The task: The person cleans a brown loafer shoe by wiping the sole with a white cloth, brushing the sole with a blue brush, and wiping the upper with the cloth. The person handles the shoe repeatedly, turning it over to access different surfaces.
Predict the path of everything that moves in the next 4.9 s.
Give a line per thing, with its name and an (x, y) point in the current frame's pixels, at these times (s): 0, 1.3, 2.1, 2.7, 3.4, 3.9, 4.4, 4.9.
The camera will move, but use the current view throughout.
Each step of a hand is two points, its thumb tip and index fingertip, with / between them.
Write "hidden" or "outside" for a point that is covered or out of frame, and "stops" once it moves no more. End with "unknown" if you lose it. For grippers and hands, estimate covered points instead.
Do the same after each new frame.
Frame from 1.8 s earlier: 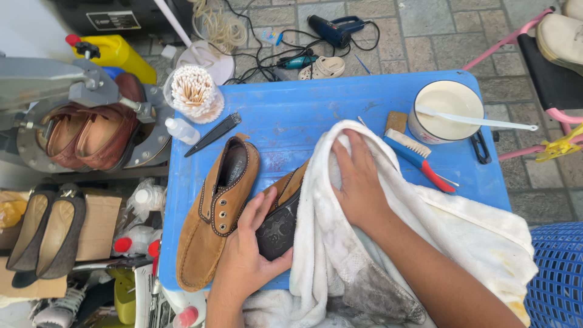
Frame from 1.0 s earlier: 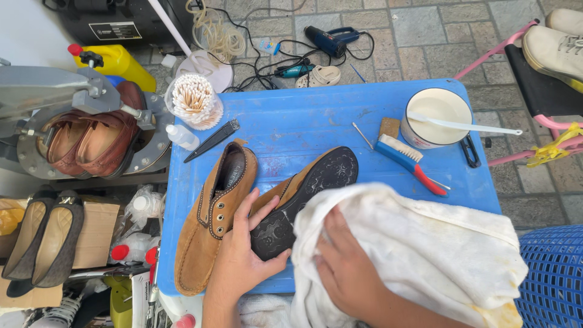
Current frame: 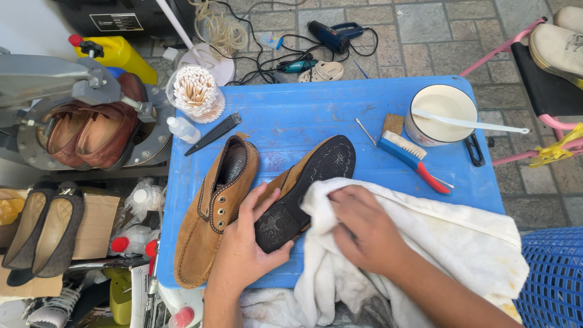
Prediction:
brown suede loafer: (299, 190) (299, 193) (302, 192) (302, 192) (305, 191) (304, 193) (305, 193) (325, 195)
white cloth: (405, 255) (383, 252) (386, 253) (390, 259) (388, 263) (393, 267) (411, 271) (396, 273)
left hand: (289, 245)/(259, 185) (291, 247)/(264, 185) (296, 241)/(266, 186) (296, 242)/(268, 185) (298, 241)/(267, 184) (299, 243)/(259, 183) (299, 239)/(244, 182) (307, 251)/(263, 213)
right hand: (338, 225)/(330, 207) (383, 151)/(388, 142) (351, 147)/(349, 135) (341, 170)/(346, 161) (351, 169)/(358, 159) (334, 181)/(332, 172) (335, 236)/(331, 227) (359, 201)/(388, 129)

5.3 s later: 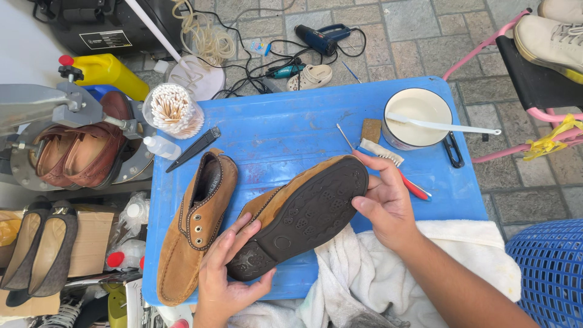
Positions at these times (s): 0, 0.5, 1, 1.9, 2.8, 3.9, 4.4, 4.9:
brown suede loafer: (299, 213) (306, 215) (325, 209) (314, 212) (308, 210) (299, 213) (302, 219) (305, 215)
brown suede loafer: (196, 226) (196, 226) (196, 226) (196, 226) (196, 226) (219, 199) (197, 196) (189, 221)
left hand: (274, 264)/(231, 229) (274, 272)/(261, 222) (314, 218)/(310, 181) (292, 201)/(295, 195) (270, 262)/(237, 230) (184, 197)/(211, 191) (200, 232)/(174, 217) (249, 256)/(233, 235)
right hand: (356, 201)/(359, 158) (361, 208)/(365, 164) (357, 200)/(364, 166) (362, 181)/(363, 164) (349, 192)/(368, 147) (321, 172)/(324, 144) (338, 162)/(333, 144) (349, 157)/(336, 144)

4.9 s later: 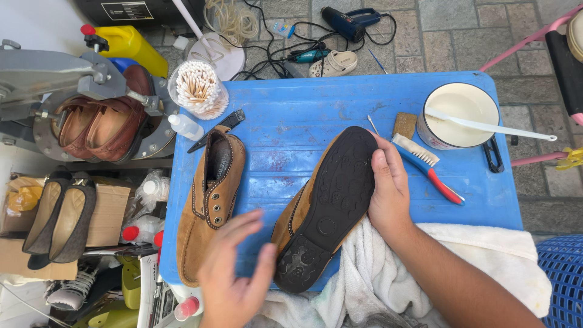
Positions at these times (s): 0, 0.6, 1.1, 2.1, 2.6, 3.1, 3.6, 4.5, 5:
brown suede loafer: (326, 208) (333, 207) (321, 192) (297, 178) (299, 179) (304, 180) (303, 200) (301, 186) (310, 182)
left hand: (270, 245)/(256, 223) (325, 191)/(315, 155) (312, 255)/(278, 204) (294, 235)/(277, 181) (295, 239)/(276, 180) (294, 243)/(277, 184) (281, 259)/(265, 219) (281, 242)/(287, 233) (282, 234)/(246, 215)
right hand: (379, 152)/(364, 137) (375, 158)/(367, 136) (350, 166)/(369, 126) (294, 237)/(283, 182) (324, 211)/(318, 158) (323, 201)/(330, 142) (353, 182)/(360, 140) (364, 185)/(381, 136) (377, 167)/(393, 121)

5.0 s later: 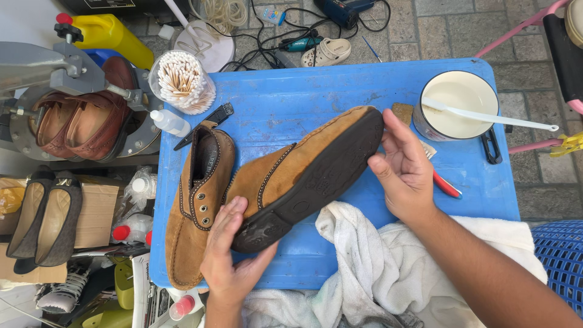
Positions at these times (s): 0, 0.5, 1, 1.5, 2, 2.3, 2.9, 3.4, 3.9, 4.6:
brown suede loafer: (302, 179) (298, 175) (287, 181) (288, 179) (288, 177) (279, 195) (283, 226) (314, 199) (299, 187) (311, 213)
white cloth: (392, 273) (392, 273) (392, 273) (392, 273) (392, 273) (392, 273) (392, 273) (392, 273) (392, 273) (420, 272)
blue brush with red handle: (437, 177) (437, 177) (437, 177) (437, 177) (437, 177) (437, 177) (437, 177) (437, 177) (415, 162) (453, 154)
left hand: (275, 232)/(237, 214) (281, 238)/(228, 206) (283, 235)/(237, 209) (279, 231)/(250, 201) (280, 230)/(242, 197) (274, 236)/(244, 212) (290, 191)/(292, 137) (314, 242)/(276, 187) (299, 227)/(260, 180) (358, 233)/(333, 205)
right hand: (372, 163)/(389, 114) (342, 186)/(349, 131) (323, 205)/(316, 160) (314, 226)/(297, 182) (307, 238)/(314, 211) (305, 219)/(288, 164) (331, 211)/(356, 120) (354, 172)/(353, 141) (423, 190)/(442, 180) (467, 178)/(462, 180)

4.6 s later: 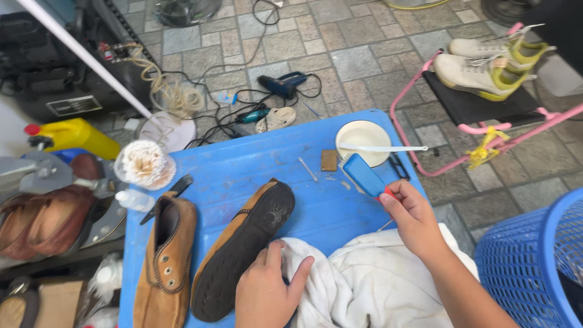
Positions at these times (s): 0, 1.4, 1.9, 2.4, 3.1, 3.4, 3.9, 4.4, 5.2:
brown suede loafer: (240, 248) (240, 248) (240, 248) (240, 248) (240, 248) (240, 248) (240, 248) (251, 270) (230, 228)
white cloth: (364, 282) (368, 269) (369, 265) (370, 272) (376, 274) (370, 272) (381, 279) (368, 273) (368, 273)
blue brush with red handle: (368, 179) (383, 219) (370, 215) (361, 218) (364, 196) (368, 195) (377, 191) (357, 179) (314, 177)
left hand: (309, 263)/(284, 243) (340, 206)/(339, 212) (366, 240)/(355, 195) (348, 214)/(354, 202) (365, 225)/(357, 199) (366, 225)/(364, 209) (357, 263)/(354, 241) (306, 308)/(309, 251) (222, 232)/(231, 203)
right hand: (383, 195)/(381, 198) (398, 241)/(392, 237) (374, 241)/(376, 233) (371, 246)/(374, 238) (378, 233)/(371, 235) (380, 234)/(377, 236) (377, 216)/(370, 217) (347, 206)/(347, 203) (310, 198)/(317, 180)

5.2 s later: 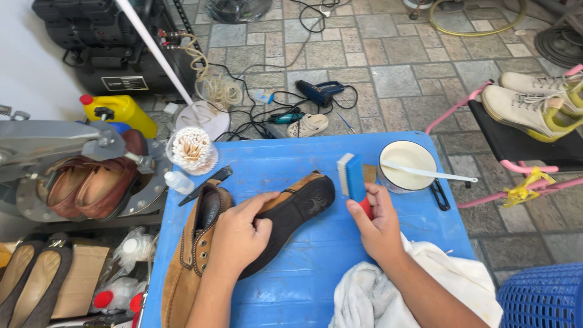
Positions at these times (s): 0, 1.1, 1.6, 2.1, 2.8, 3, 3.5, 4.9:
brown suede loafer: (284, 217) (291, 207) (290, 205) (284, 204) (281, 207) (282, 207) (286, 204) (286, 203)
blue brush with red handle: (354, 182) (409, 155) (435, 153) (324, 192) (309, 198) (325, 182) (328, 179) (322, 177)
left hand: (262, 218)/(274, 193) (294, 232)/(272, 188) (292, 229)/(273, 185) (295, 226)/(268, 185) (297, 226)/(268, 184) (296, 227)/(268, 186) (296, 226)/(267, 185) (297, 226)/(263, 187)
right hand: (349, 203)/(359, 187) (413, 172)/(427, 153) (430, 169)/(452, 153) (326, 211)/(333, 183) (315, 218)/(321, 193) (324, 200)/(335, 178) (328, 198)/(338, 175) (324, 196)/(333, 173)

